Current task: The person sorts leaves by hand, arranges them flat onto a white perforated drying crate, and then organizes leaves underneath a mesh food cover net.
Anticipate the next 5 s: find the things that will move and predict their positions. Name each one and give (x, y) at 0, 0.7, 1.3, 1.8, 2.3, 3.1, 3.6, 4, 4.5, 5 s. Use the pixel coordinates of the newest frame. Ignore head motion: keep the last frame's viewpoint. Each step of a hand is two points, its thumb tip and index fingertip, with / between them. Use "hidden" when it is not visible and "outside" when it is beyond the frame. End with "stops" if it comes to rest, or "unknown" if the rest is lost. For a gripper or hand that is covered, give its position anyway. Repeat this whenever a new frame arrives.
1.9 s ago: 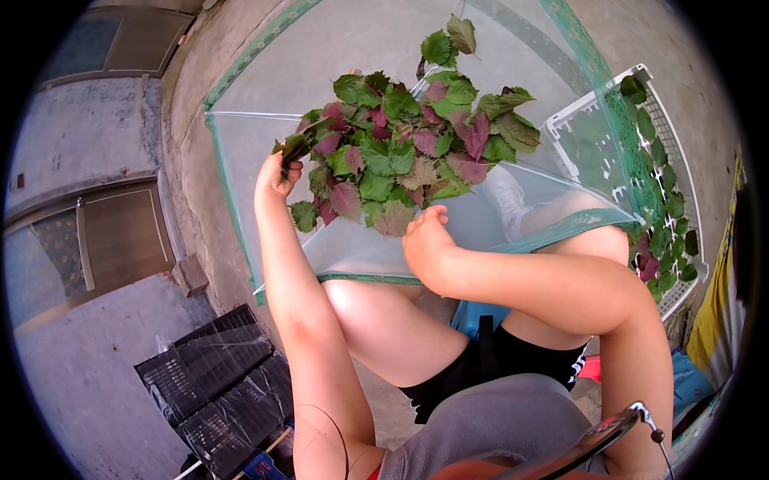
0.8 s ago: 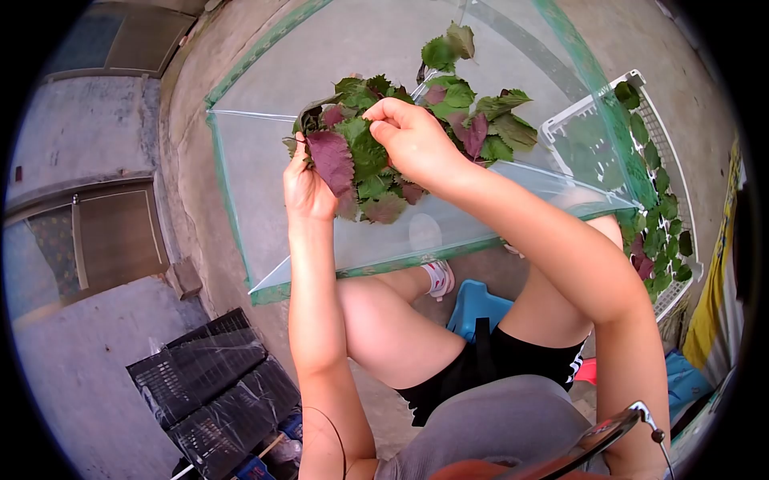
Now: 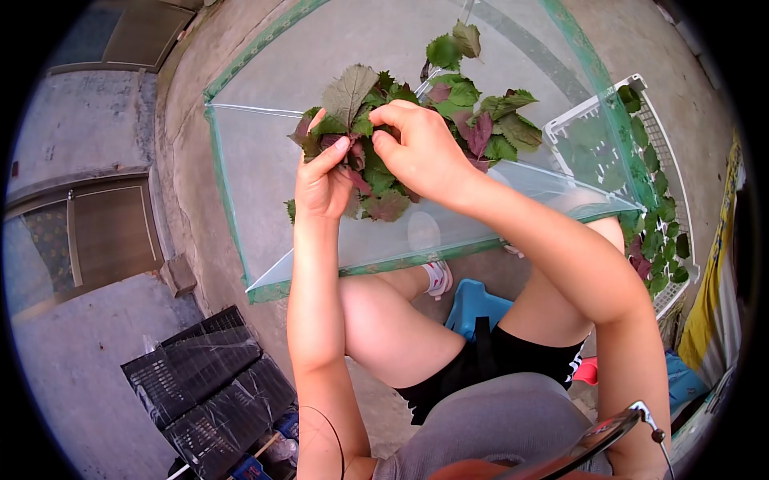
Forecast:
green perilla leaf: (377, 166) (381, 154) (382, 143) (383, 114) (637, 162) (648, 301) (649, 295) (654, 287) stops
bunch of green and purple perilla leaves: (333, 126) (330, 132) (319, 150) (326, 134) (348, 129) stops
left hand: (338, 138)/(341, 116) (306, 129)/(323, 121) (302, 133)/(325, 121) (352, 149)/(332, 132) (373, 148)/(362, 135) (366, 142)/(360, 132) (370, 143)/(364, 133) stops
right hand: (380, 135)/(373, 128) (380, 122)/(386, 121) (388, 115)/(391, 109) (405, 124)/(393, 89) (679, 209)/(697, 177) (654, 309)/(658, 300) (639, 315)/(643, 303) (636, 321)/(636, 310) (634, 310)/(630, 309) (634, 312)/(631, 312)

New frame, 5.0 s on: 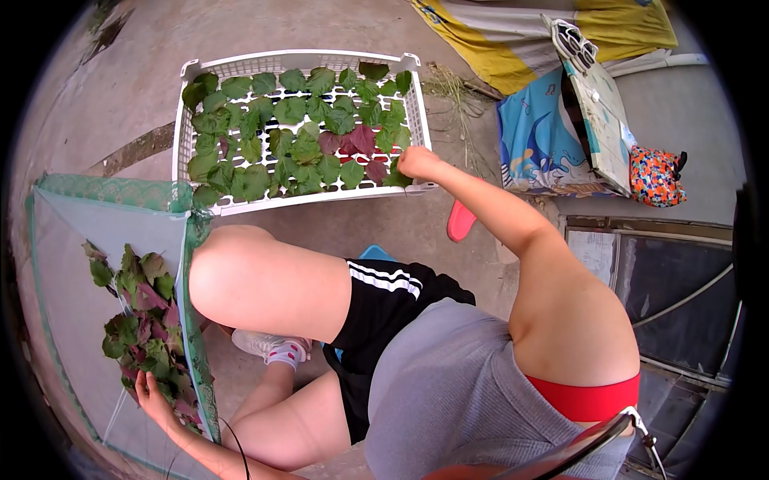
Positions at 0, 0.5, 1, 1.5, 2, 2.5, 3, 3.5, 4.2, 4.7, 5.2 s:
bunch of green and purple perilla leaves: (143, 364) (143, 364) (143, 364) (143, 364) (144, 362) (144, 345) (148, 343) (150, 328) (134, 347) (134, 338) (136, 323)
left hand: (146, 374)/(140, 369) (162, 369)/(149, 364) (162, 373)/(150, 366) (157, 346)/(131, 343) (147, 300)/(136, 293) (119, 338)/(117, 337) (126, 336)/(122, 335) (130, 332)/(126, 329) (96, 362)/(105, 352) (101, 352)/(106, 354) (102, 347)/(104, 342)
right hand: (401, 164)/(402, 165) (202, 163)/(199, 166) (214, 421)/(212, 418) (222, 403)/(216, 401) (232, 401)/(219, 397) stops

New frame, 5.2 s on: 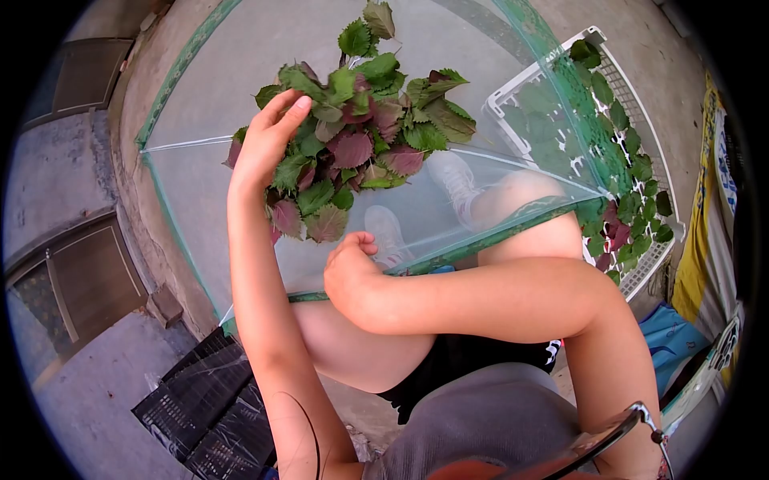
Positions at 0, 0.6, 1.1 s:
bunch of green and purple perilla leaves: (322, 108) (324, 115) (321, 124)
left hand: (304, 98)/(299, 92) (308, 105)/(306, 90) (333, 136)/(322, 109)

